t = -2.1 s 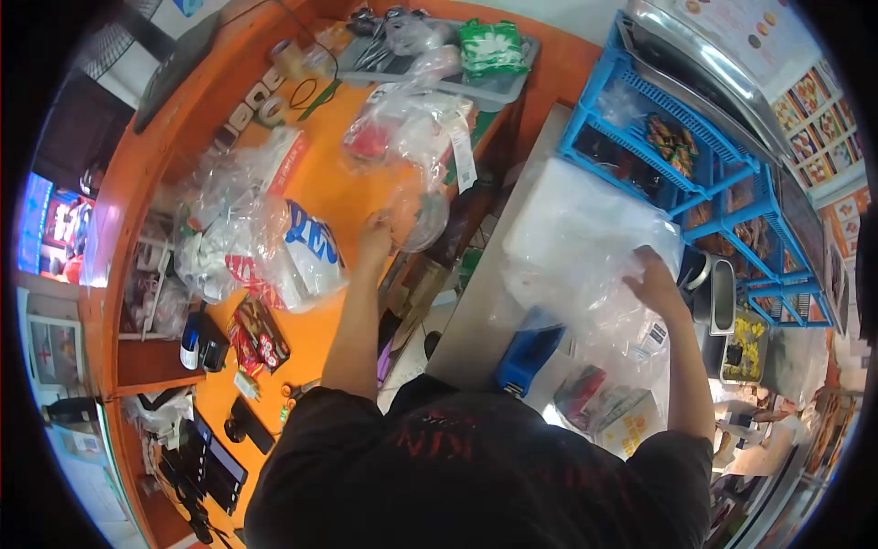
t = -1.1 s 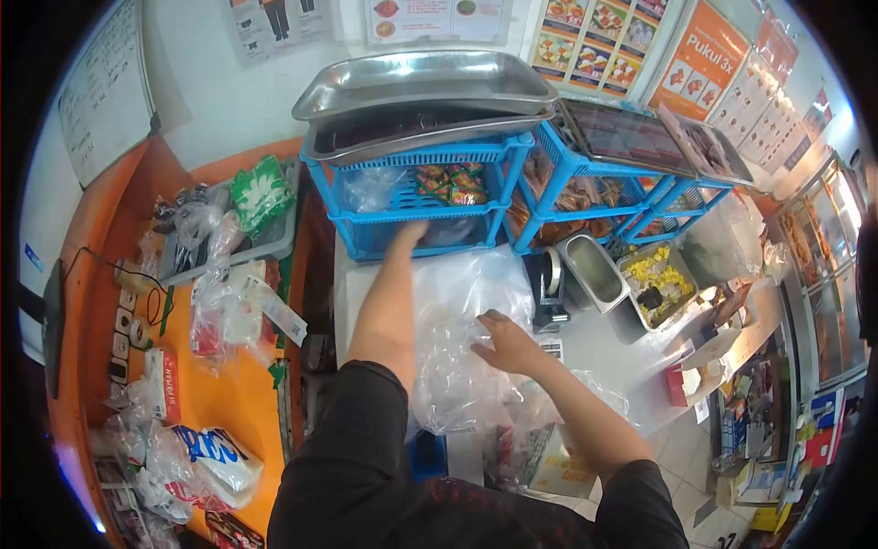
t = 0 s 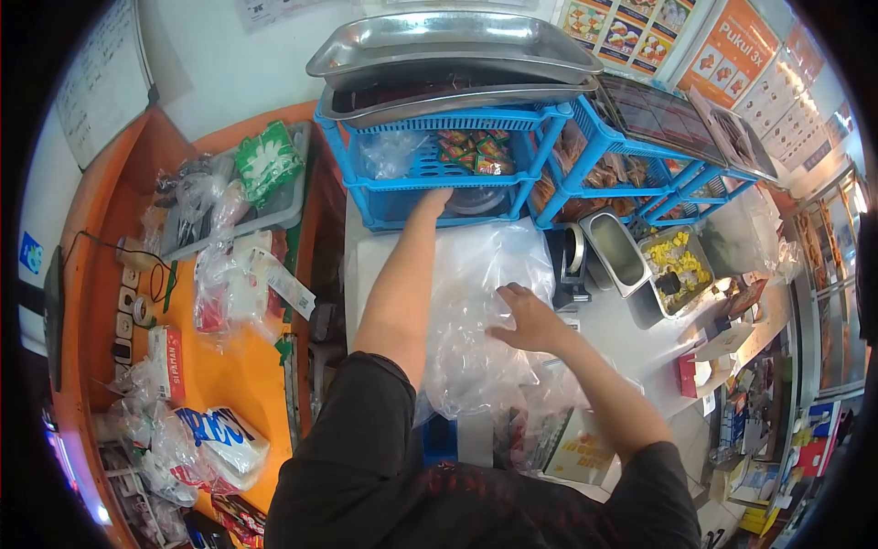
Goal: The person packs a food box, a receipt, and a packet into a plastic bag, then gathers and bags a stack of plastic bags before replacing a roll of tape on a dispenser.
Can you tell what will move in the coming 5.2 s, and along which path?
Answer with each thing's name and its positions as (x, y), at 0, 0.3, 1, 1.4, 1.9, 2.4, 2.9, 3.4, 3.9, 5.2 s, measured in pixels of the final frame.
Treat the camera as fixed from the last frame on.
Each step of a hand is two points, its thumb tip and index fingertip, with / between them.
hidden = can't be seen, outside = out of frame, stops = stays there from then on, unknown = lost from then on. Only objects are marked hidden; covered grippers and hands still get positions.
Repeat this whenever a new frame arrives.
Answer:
round clear plastic lid: (475, 199) (424, 204) (416, 207) (409, 207) hidden hidden hidden hidden hidden hidden
large clear plastic bag: (476, 350) (476, 350) (476, 350) (476, 350) (476, 350) (475, 334) (401, 345) (346, 330) (413, 348) (416, 378)
left hand: (451, 163)/(439, 154) (401, 159)/(393, 157) (398, 194)/(384, 175) (396, 186)/(394, 178) (432, 227)/(420, 213) (459, 396)/(400, 322) (310, 427)/(313, 417) (220, 392)/(231, 397) (365, 378)/(359, 369) (359, 359)/(373, 329)
right hand: (492, 329)/(501, 290) (454, 242)/(457, 220) (433, 199)/(430, 185) (435, 219)/(431, 208) (615, 226)/(616, 220) (463, 274)/(472, 271) (444, 189)/(443, 204) (445, 212)/(446, 214) (458, 272)/(466, 253) (506, 351)/(490, 340)

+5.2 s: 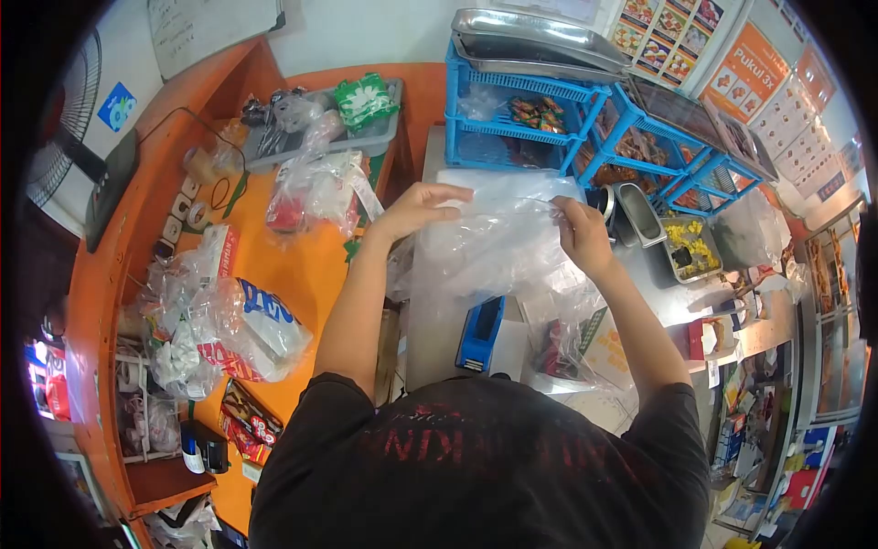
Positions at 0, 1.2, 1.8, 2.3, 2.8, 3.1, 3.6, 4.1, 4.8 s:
large clear plastic bag: (494, 240) (430, 164) (394, 174) (535, 156) (509, 226) (497, 224) (501, 223) (499, 225) (510, 223)
left hand: (456, 214)/(469, 197) (380, 81)/(382, 76) (242, 182)/(246, 186) (384, 100)/(394, 102) (428, 259)/(421, 260) (413, 198)/(405, 203) (418, 175)/(415, 187) (420, 194)/(421, 201) (422, 168)/(418, 176)
right hand: (565, 217)/(556, 202) (375, 299)/(425, 268) (547, 220)/(556, 213) (671, 179)/(668, 172) (625, 272)/(632, 252) (614, 182)/(610, 181) (588, 156)/(578, 164) (586, 161)/(580, 162) (624, 170)/(629, 167)

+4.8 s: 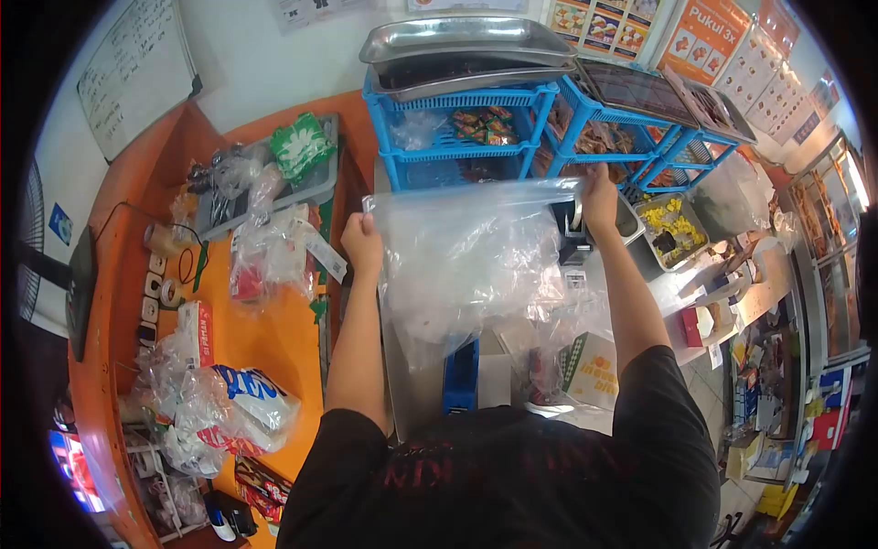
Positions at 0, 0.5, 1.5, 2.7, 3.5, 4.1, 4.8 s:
large clear plastic bag: (469, 258) (471, 274) (428, 279) (478, 333) (477, 295) (464, 289) (452, 280)
left hand: (367, 215)/(366, 223) (396, 275)/(393, 258) (335, 272)/(308, 251) (426, 260)/(441, 241) (435, 269)/(453, 229) (435, 287)/(446, 259) (466, 269)/(459, 227)
right hand: (587, 172)/(592, 167) (485, 256)/(485, 218) (478, 197)/(465, 183) (448, 274)/(443, 269) (457, 258)/(451, 249) (461, 212)/(485, 199) (435, 255)/(439, 222)

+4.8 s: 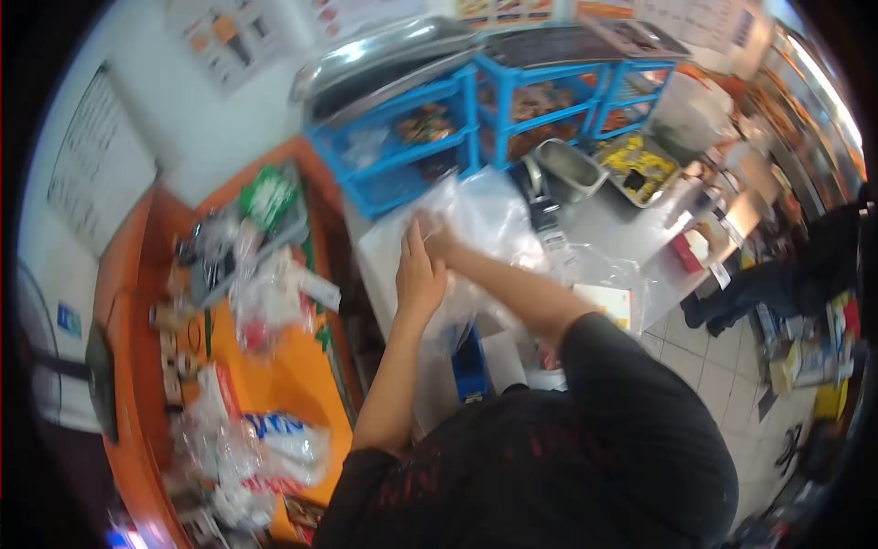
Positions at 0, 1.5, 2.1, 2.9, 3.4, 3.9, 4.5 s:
large clear plastic bag: (432, 274) (344, 340) (340, 399) (354, 414) (324, 417) (296, 393) (333, 398)
small stack of white plastic bags: hidden (305, 288) (303, 346) (311, 360) (298, 366) (281, 361) (292, 379)
clear plastic wrapper bag: hidden (501, 255) (501, 255) (501, 255) (503, 257) (541, 217) (495, 236)
left hand: (438, 260)/(419, 224) (309, 328)/(290, 319) (264, 387)/(267, 368) (300, 404)/(277, 392) (282, 405)/(262, 392) (266, 406)/(271, 397) (475, 277)/(471, 256)
right hand: (413, 258)/(408, 226) (483, 213)/(485, 173) (473, 217)/(467, 184) (480, 222)/(472, 191) (538, 249)/(524, 235) (562, 167)/(557, 169) (447, 200)/(442, 191)

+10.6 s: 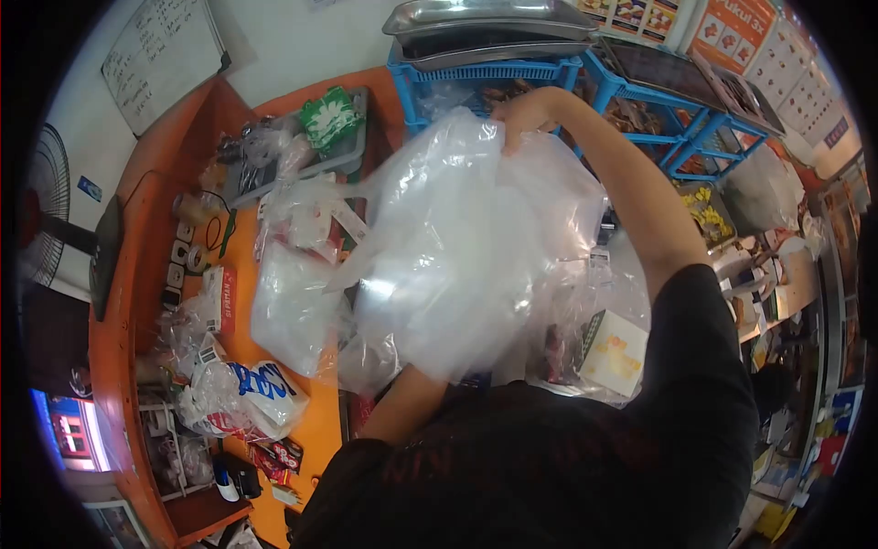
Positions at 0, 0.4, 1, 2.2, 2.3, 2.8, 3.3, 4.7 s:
large stack of white plastic bags: (453, 254) (479, 249) (487, 244) (510, 236) stops
right hand: (505, 155)/(485, 148) (489, 187)/(482, 183) (544, 241)/(537, 203) (551, 185)/(563, 183) (533, 193)/(566, 175) (535, 192)/(536, 187) (555, 187)/(572, 177) (526, 254)/(495, 228)

